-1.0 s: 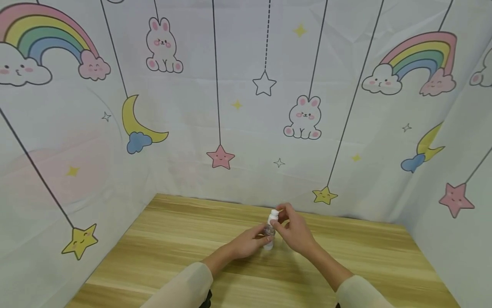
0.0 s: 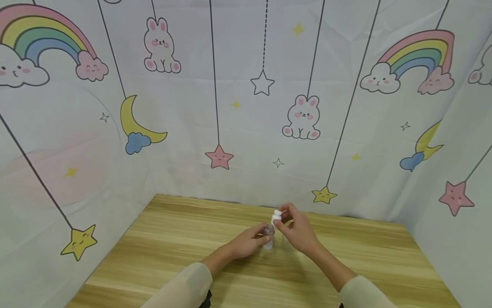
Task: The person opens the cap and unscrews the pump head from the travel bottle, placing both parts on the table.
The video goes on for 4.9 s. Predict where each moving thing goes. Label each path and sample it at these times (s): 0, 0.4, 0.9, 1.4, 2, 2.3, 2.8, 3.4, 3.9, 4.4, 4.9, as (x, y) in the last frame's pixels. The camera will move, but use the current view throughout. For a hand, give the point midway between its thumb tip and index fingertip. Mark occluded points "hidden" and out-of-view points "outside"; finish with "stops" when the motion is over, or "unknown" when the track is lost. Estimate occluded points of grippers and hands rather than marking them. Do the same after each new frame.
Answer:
white pump head: (277, 217) (279, 219) (282, 220) (285, 220) (285, 220) (286, 220) (287, 220) (290, 222) (293, 222) stops
right hand: (271, 215) (272, 216) (275, 217) (279, 217) (279, 217) (279, 216) (281, 217) (284, 218) (287, 219) stops

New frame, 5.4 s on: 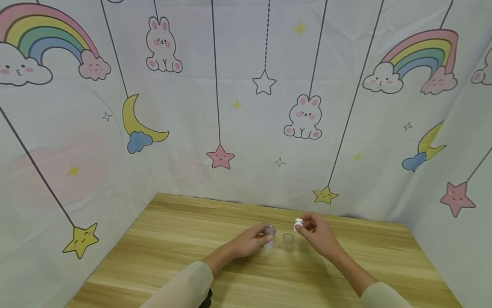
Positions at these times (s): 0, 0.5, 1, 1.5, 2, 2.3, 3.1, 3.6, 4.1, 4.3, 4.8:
white pump head: (298, 226) (299, 229) (299, 233) (300, 236) (300, 241) (301, 243) (301, 246) stops
right hand: (293, 222) (294, 226) (294, 230) (295, 233) (295, 236) (295, 239) (295, 242) stops

